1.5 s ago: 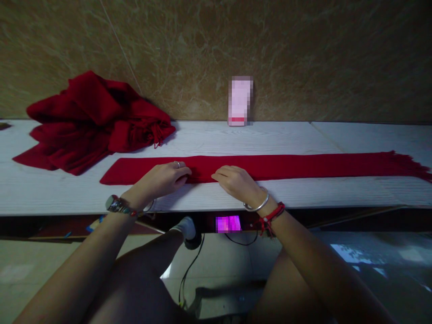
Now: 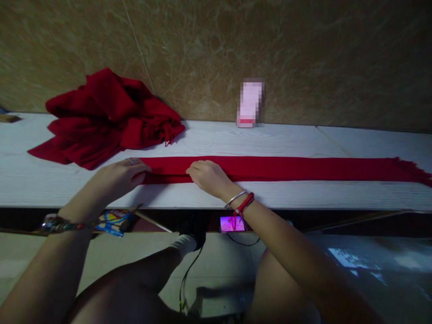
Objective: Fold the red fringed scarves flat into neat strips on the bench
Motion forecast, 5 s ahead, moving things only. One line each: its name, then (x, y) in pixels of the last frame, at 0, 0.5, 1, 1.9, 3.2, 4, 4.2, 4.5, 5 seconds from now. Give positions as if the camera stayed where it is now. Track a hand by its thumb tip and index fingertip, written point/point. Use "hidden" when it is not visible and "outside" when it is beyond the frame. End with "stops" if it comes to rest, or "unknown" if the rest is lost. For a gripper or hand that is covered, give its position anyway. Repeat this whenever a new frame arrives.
left hand: (143, 174)/(150, 172) (129, 171)/(135, 171) (127, 179)/(133, 179) unknown
right hand: (190, 174)/(188, 177) (189, 174)/(186, 176) (188, 182)/(187, 184) (182, 184)/(175, 173) (261, 189)/(258, 170) (259, 182)/(258, 165) (254, 181)/(254, 166) (261, 178)/(258, 165) (315, 166)/(307, 158)

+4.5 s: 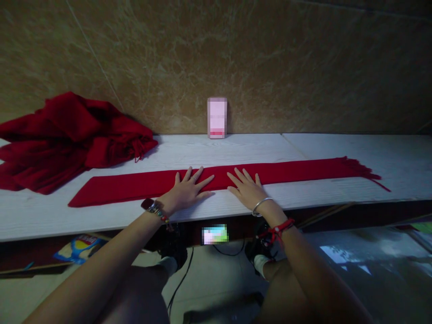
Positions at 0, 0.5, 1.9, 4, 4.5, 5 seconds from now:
red fringed scarf: (228, 176) (228, 176) (219, 178) (190, 174) (197, 171) (194, 179)
left hand: (212, 192)/(212, 176) (206, 187)/(209, 174) (188, 154)/(197, 156) unknown
right hand: (228, 186)/(227, 174) (278, 169)/(273, 163) (213, 160)/(213, 162) (249, 182)/(241, 172) (261, 164)/(254, 152) (275, 187)/(263, 173)

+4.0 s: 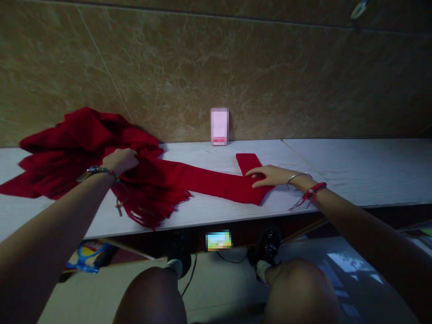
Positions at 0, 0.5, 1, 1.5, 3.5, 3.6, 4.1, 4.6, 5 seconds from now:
right hand: (252, 188)/(244, 178) (264, 170)/(256, 159) (278, 192)/(265, 179) (286, 162)/(288, 162) (293, 168)/(289, 164) (276, 167)/(272, 161) (213, 187)/(208, 176) (216, 187)/(211, 178) (212, 190)/(203, 183)

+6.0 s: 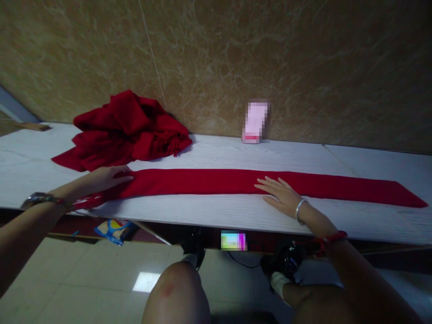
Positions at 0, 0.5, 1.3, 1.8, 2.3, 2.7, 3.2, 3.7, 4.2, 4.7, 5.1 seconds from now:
left hand: (135, 172)/(131, 174) (139, 153)/(139, 155) (182, 182)/(185, 172) (198, 190)/(203, 179) (187, 184)/(193, 183) (189, 184)/(191, 182) (186, 189)/(188, 187) (188, 193)/(189, 190) (170, 185)/(179, 183) (158, 184)/(165, 183) (144, 182)/(152, 179)
right hand: (262, 195)/(252, 187) (275, 193)/(267, 187) (247, 193)/(238, 183) (230, 194)/(220, 192) (220, 192)/(220, 191) (217, 186)/(214, 189) (218, 188)/(213, 192) (216, 194)/(214, 198) (207, 190)/(207, 189) (194, 193)/(196, 188) (185, 189)/(185, 190)

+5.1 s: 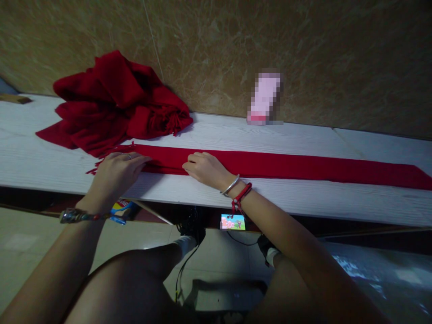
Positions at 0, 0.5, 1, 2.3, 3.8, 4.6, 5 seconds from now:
left hand: (141, 161)/(150, 158) (136, 159)/(139, 155) (131, 164)/(138, 159) (161, 165)/(163, 154) (169, 155)/(165, 143) (176, 159)/(172, 148) (174, 159)/(171, 147)
right hand: (186, 169)/(186, 171) (187, 167)/(186, 171) (185, 170)/(182, 173) (187, 167)/(180, 157) (197, 165)/(194, 152) (209, 166)/(207, 152) (237, 168)/(235, 153)

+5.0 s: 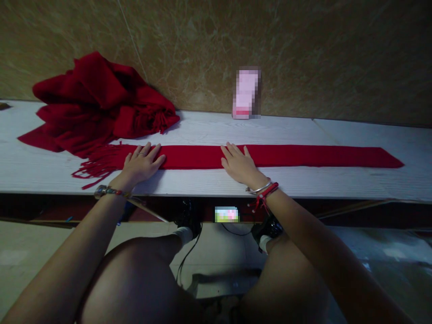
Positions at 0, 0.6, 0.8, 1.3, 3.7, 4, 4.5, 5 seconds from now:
left hand: (163, 156)/(159, 146) (150, 156)/(145, 147) (142, 155)/(137, 148) (210, 150)/(206, 138) (287, 165)/(285, 153) (288, 165)/(284, 152) (285, 165)/(281, 152) (220, 161)/(217, 148)
right hand: (223, 160)/(221, 147) (245, 158)/(250, 149) (258, 157)/(261, 148) (239, 160)/(235, 148) (373, 151)/(376, 146) (317, 147)/(311, 138) (305, 152)/(297, 144) (305, 152)/(297, 145)

